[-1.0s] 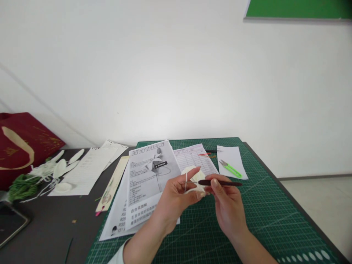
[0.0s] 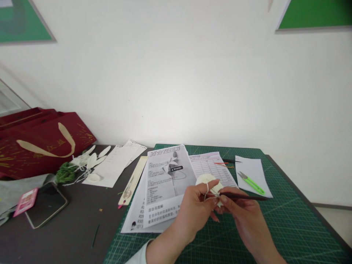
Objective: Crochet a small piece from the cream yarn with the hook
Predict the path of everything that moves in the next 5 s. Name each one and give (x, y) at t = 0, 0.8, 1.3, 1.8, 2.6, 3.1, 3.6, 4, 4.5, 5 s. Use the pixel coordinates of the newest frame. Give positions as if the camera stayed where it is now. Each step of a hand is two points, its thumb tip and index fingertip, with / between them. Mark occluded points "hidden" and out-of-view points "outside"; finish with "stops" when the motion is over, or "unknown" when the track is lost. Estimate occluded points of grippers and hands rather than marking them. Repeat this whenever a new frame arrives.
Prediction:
dark-handled crochet hook: (238, 196) (242, 201) (246, 201) (244, 200) (240, 196) (240, 194) (245, 203) (248, 200) (242, 195) (240, 192)
small cream crocheted piece: (218, 199) (220, 207) (222, 205) (221, 201) (219, 202) (220, 201) (220, 201) (221, 201) (221, 202) (223, 198)
left hand: (225, 199)/(221, 183) (224, 210)/(225, 189) (232, 208)/(231, 193) (233, 202)/(225, 180) (229, 198)/(223, 179) (226, 205)/(222, 181) (225, 204)/(216, 175) (226, 204)/(218, 175) (227, 202)/(219, 177) (228, 200)/(222, 178)
right hand: (221, 197)/(220, 192) (224, 204)/(225, 198) (225, 202)/(227, 196) (227, 197)/(225, 191) (234, 195)/(232, 190) (236, 192)/(232, 188) (233, 199)/(232, 192) (237, 197)/(236, 191) (238, 192)/(235, 188) (239, 188)/(234, 188)

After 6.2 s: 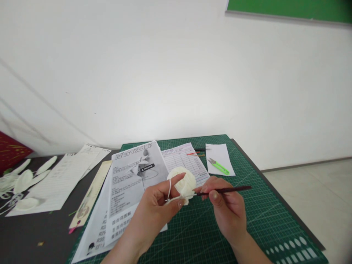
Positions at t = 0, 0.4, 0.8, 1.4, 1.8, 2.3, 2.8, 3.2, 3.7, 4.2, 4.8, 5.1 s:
dark-handled crochet hook: (221, 191) (214, 184) (213, 191) (208, 186) (212, 186) (223, 195) (202, 225) (200, 223) (209, 217) (202, 229) (226, 200) (210, 184)
small cream crocheted piece: (186, 198) (187, 200) (187, 194) (185, 198) (186, 209) (187, 210) (180, 197) (181, 193) (180, 195) (178, 194) (184, 205) (188, 198)
left hand: (188, 199)/(179, 207) (189, 200)/(184, 202) (186, 196)/(184, 201) (188, 199)/(185, 176) (191, 210)/(191, 188) (190, 208)/(191, 210) (184, 195)/(184, 179) (180, 192)/(180, 175) (183, 191)/(180, 176) (176, 188)/(168, 166) (185, 207)/(178, 210) (186, 202)/(179, 208)
right hand: (212, 191)/(205, 193) (210, 183)/(205, 185) (201, 191)/(197, 188) (204, 186)/(199, 185) (211, 183)/(206, 189) (215, 199)/(206, 201) (193, 228)/(185, 225) (198, 228)/(184, 212) (200, 213)/(189, 210) (195, 223)/(184, 211) (217, 201)/(210, 201) (206, 180)/(200, 185)

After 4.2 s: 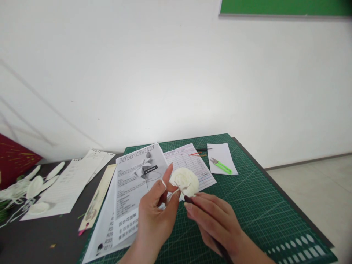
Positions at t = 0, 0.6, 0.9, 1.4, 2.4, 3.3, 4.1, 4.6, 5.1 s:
dark-handled crochet hook: (205, 227) (227, 198) (211, 183) (212, 193) (217, 192) (213, 191) (206, 183) (208, 184) (210, 211)
small cream crocheted piece: (181, 194) (187, 204) (191, 197) (190, 194) (184, 206) (187, 218) (190, 195) (190, 194) (185, 195)
left hand: (178, 188)/(171, 167) (187, 206)/(181, 209) (188, 201)/(182, 207) (190, 191)/(185, 175) (183, 210)/(187, 185) (183, 224)/(190, 201) (187, 192)/(190, 182) (188, 190)/(185, 172) (188, 192)/(180, 167)
right hand: (197, 221)/(186, 210) (219, 199)/(212, 199) (207, 179)/(202, 184) (202, 192)/(199, 187) (213, 194)/(209, 192) (214, 187)/(210, 189) (203, 180)/(197, 180) (202, 182)/(199, 180) (200, 203)/(193, 202)

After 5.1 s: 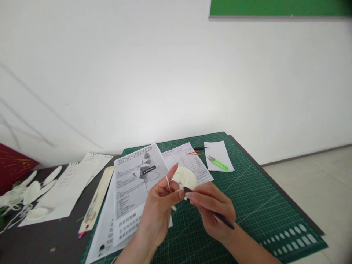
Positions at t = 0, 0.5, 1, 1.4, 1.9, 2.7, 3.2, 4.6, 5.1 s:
dark-handled crochet hook: (206, 206) (210, 187) (210, 187) (212, 186) (202, 178) (203, 177) (203, 176) (203, 181) (209, 185)
small cream crocheted piece: (182, 192) (181, 197) (177, 205) (177, 210) (185, 193) (187, 191) (189, 191) (187, 202) (190, 216)
left hand: (185, 189)/(177, 165) (181, 198)/(180, 173) (179, 206)/(182, 180) (178, 214)/(182, 189) (186, 197)/(187, 179) (190, 194)/(187, 174) (187, 191)/(185, 175) (189, 206)/(188, 181) (191, 218)/(198, 197)
right hand: (197, 199)/(188, 198) (205, 190)/(203, 186) (209, 190)/(207, 188) (212, 191)/(209, 191) (200, 174)/(197, 176) (200, 175)/(197, 176) (202, 173)/(198, 176) (202, 179)/(198, 182) (209, 183)/(205, 190)

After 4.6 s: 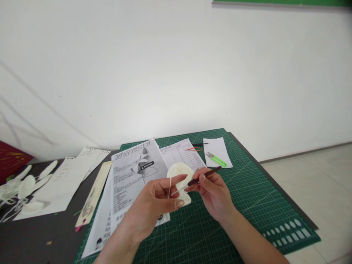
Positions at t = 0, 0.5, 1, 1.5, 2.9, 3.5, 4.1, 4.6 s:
dark-handled crochet hook: (201, 177) (208, 181) (215, 185) (217, 197) (194, 219) (217, 197) (205, 174) (206, 181)
small cream crocheted piece: (185, 198) (188, 212) (187, 210) (185, 202) (179, 184) (183, 189) (187, 188) (186, 187)
left hand: (186, 202)/(187, 177) (189, 214)/(196, 193) (188, 211)/(193, 189) (186, 203)/(190, 184) (174, 182)/(175, 183) (180, 187)/(175, 196) (186, 192)/(181, 199) (185, 182)/(177, 162)
right hand: (200, 175)/(196, 178) (208, 179)/(203, 187) (210, 187)/(204, 192) (201, 201)/(195, 202) (190, 214)/(179, 204) (203, 196)/(196, 194) (201, 170)/(196, 174) (198, 179)/(196, 175)

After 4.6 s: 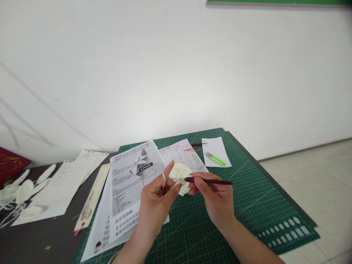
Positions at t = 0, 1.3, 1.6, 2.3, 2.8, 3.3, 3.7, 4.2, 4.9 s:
dark-handled crochet hook: (203, 181) (207, 188) (210, 191) (198, 177) (198, 177) (203, 179) (195, 211) (202, 209) (192, 209)
small cream crocheted piece: (184, 188) (176, 207) (175, 214) (180, 190) (182, 190) (184, 188) (177, 189) stops
left hand: (183, 183)/(175, 163) (170, 211)/(181, 181) (168, 217)/(183, 186) (176, 193)/(183, 173) (180, 189)/(180, 169) (183, 187)/(176, 166) (181, 185)/(173, 165) (180, 186)/(165, 159) (181, 184)/(160, 160)
right hand: (195, 180)/(193, 176) (207, 190)/(203, 189) (209, 195)/(205, 197) (195, 173)/(191, 175) (195, 174)/(190, 175) (197, 178)/(193, 175) (190, 208)/(180, 200) (193, 202)/(185, 197) (187, 209)/(179, 195)

